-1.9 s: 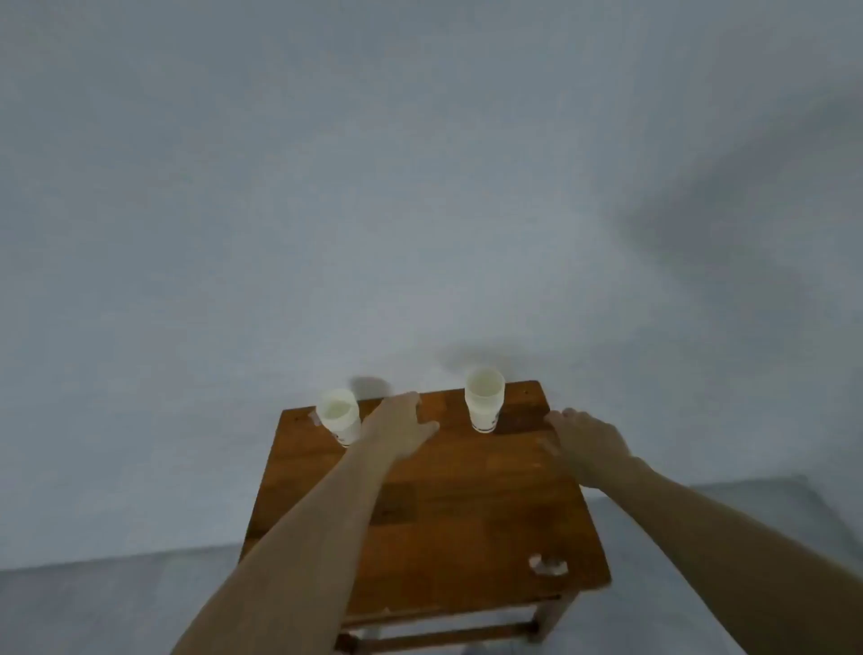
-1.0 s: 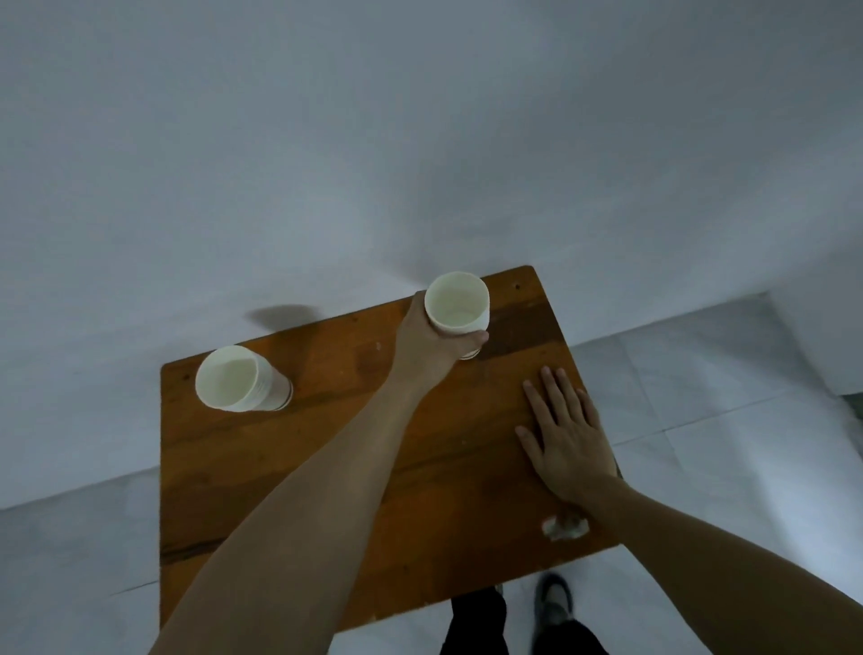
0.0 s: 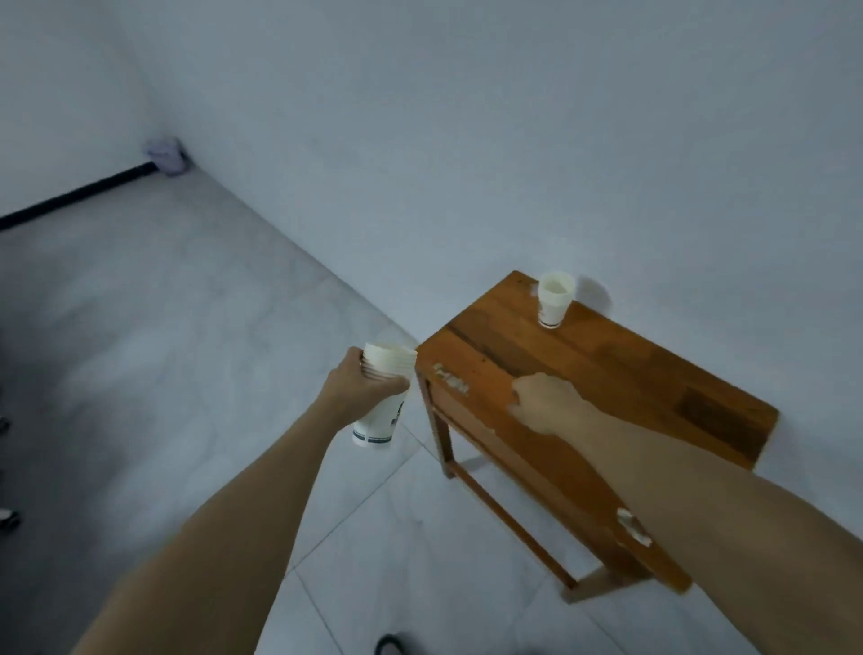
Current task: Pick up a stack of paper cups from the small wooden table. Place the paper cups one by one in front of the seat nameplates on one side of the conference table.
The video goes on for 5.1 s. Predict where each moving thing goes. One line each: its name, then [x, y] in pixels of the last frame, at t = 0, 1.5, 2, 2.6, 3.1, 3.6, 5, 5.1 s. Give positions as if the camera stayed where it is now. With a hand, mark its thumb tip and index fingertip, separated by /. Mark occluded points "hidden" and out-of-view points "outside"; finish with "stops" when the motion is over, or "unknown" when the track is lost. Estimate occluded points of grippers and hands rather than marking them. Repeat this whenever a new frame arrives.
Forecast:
stack of white paper cups: [383, 393] outside outside outside outside outside outside outside
left hand: [407, 381]/[377, 361] outside outside outside outside outside outside outside
right hand: [509, 402]/[522, 406] outside outside outside outside outside outside outside

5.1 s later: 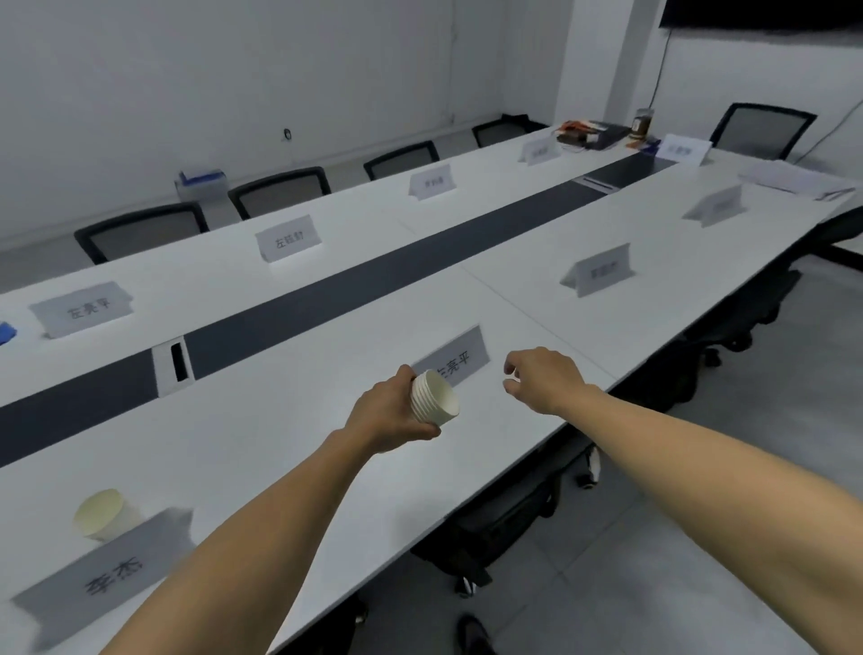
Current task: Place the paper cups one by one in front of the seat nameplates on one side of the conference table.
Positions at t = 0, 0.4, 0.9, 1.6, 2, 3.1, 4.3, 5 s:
stack of white paper cups: [430, 400] [456, 325] [450, 299] [413, 319] [392, 344] [611, 271] [621, 214] [585, 254]
white paper cup: hidden hidden [454, 296] [414, 295] [433, 332] stops
white paper cup: hidden hidden hidden hidden hidden hidden [617, 215] [584, 250]
left hand: [439, 434]/[422, 382] [465, 350]/[446, 310] [470, 322]/[440, 290] [433, 331]/[402, 313] [410, 354]/[379, 342] [624, 290]/[598, 264] [635, 227]/[612, 206] [601, 262]/[572, 252]
right hand: [507, 377]/[508, 366] [485, 301]/[494, 305] [463, 296]/[465, 297] [431, 277]/[424, 285] [441, 316]/[442, 320] [651, 261]/[653, 267] [627, 211]/[629, 209] [597, 238]/[595, 241]

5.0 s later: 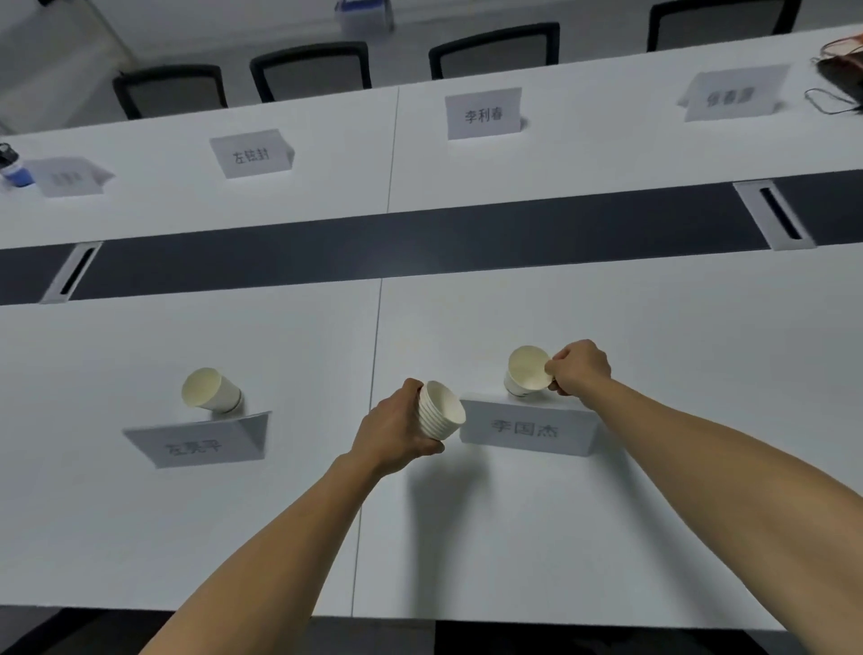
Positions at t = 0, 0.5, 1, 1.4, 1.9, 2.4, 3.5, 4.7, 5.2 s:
stack of white paper cups: [437, 412] [450, 407] [624, 442] outside outside outside outside outside outside
left hand: [445, 446]/[427, 393] [457, 445]/[442, 386] [620, 490]/[621, 415] outside outside outside outside outside outside
right hand: [554, 368]/[552, 368] [570, 370]/[576, 374] [780, 448]/[780, 433] outside outside outside outside outside outside

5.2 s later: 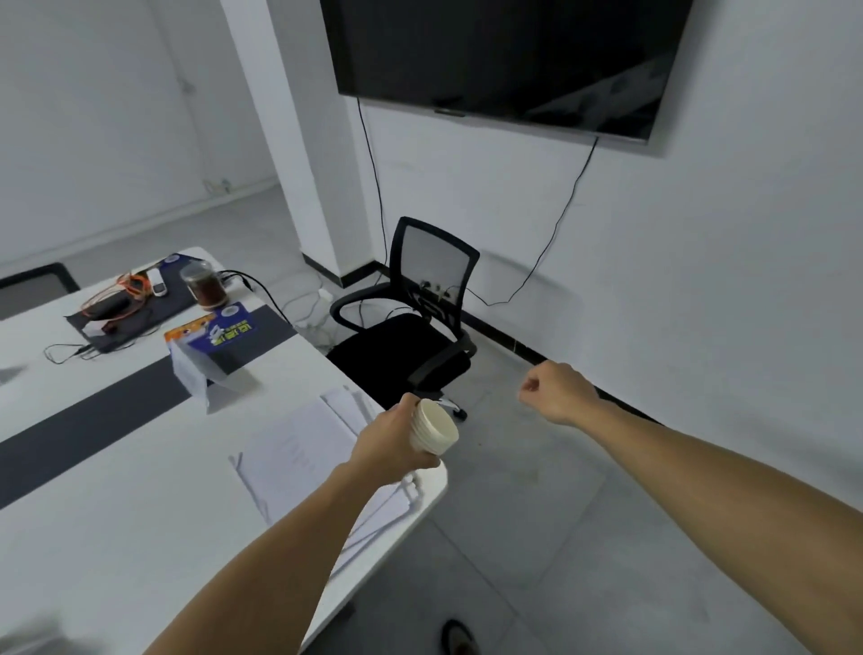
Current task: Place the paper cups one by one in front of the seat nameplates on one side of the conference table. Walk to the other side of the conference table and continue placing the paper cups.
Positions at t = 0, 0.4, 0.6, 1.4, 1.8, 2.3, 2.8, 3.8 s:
stack of white paper cups: [431, 428] [437, 311] [423, 282] [317, 284] [258, 323] [195, 397] [205, 424] outside
white paper cup: hidden hidden hidden [317, 281] [249, 311] [164, 362] [162, 375] hidden
left hand: [441, 461]/[423, 407] [448, 331]/[429, 297] [435, 299]/[413, 270] [340, 290]/[304, 277] [279, 324]/[239, 317] [220, 390]/[177, 404] [227, 410]/[188, 433] outside
right hand: [522, 393]/[523, 397] [482, 287]/[484, 290] [448, 267]/[455, 269] [324, 286]/[326, 281] [252, 300]/[253, 306] [159, 344]/[164, 348] [164, 360]/[169, 356] [357, 654]/[338, 647]

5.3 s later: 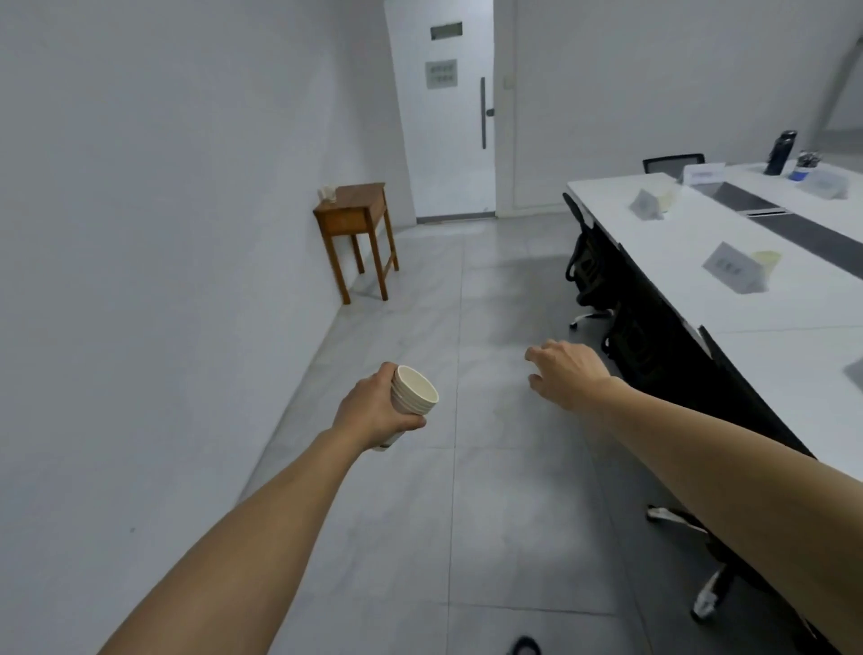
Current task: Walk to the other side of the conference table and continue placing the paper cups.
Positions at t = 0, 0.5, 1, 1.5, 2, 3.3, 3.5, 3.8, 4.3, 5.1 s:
stack of white paper cups: [409, 398] [420, 266] [415, 207] [430, 181] [432, 166] [511, 128] [526, 123] [553, 124] [598, 118] [669, 117]
left hand: [427, 422]/[403, 378] [432, 276]/[416, 256] [422, 214]/[414, 200] [435, 187]/[429, 176] [436, 170]/[431, 162] [510, 131]/[512, 127] [525, 126]/[528, 121] [551, 127]/[555, 124] [594, 121]/[601, 117] [661, 121]/[674, 117]
right hand: [532, 370]/[534, 356] [494, 254]/[496, 249] [468, 204]/[472, 202] [470, 176]/[473, 175] [466, 163]/[469, 162] [537, 129]/[541, 129] [550, 124]/[555, 124] [577, 126]/[582, 126] [618, 121]/[623, 123] [675, 124]/[681, 126]

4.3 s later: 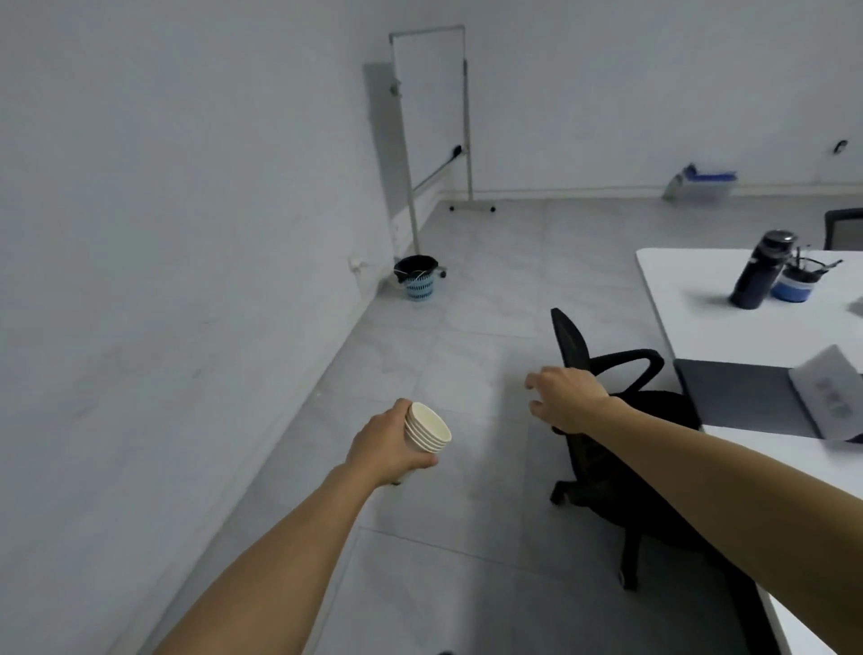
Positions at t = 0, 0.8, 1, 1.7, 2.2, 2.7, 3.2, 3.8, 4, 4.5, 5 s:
stack of white paper cups: [425, 431] [619, 301] [669, 297] [750, 274] [776, 306] [766, 337] [744, 303] [543, 241] [487, 230] [472, 209] [510, 170]
white paper cup: hidden hidden hidden [762, 272] [825, 302] outside outside hidden hidden hidden hidden
left hand: [441, 459]/[417, 415] [622, 320]/[620, 292] [673, 317]/[673, 289] [750, 291]/[756, 267] [777, 319]/[781, 302] [765, 347]/[769, 333] [743, 317]/[745, 297] [551, 253]/[540, 234] [493, 243]/[485, 225] [475, 218]/[470, 205] [512, 178]/[509, 168]
right hand: [535, 398]/[536, 389] [723, 323]/[725, 319] [763, 317]/[769, 312] [771, 280]/[779, 284] [856, 310]/[852, 312] outside outside [610, 240]/[612, 241] [552, 229]/[554, 230] [530, 204]/[534, 204] [561, 168]/[564, 169]

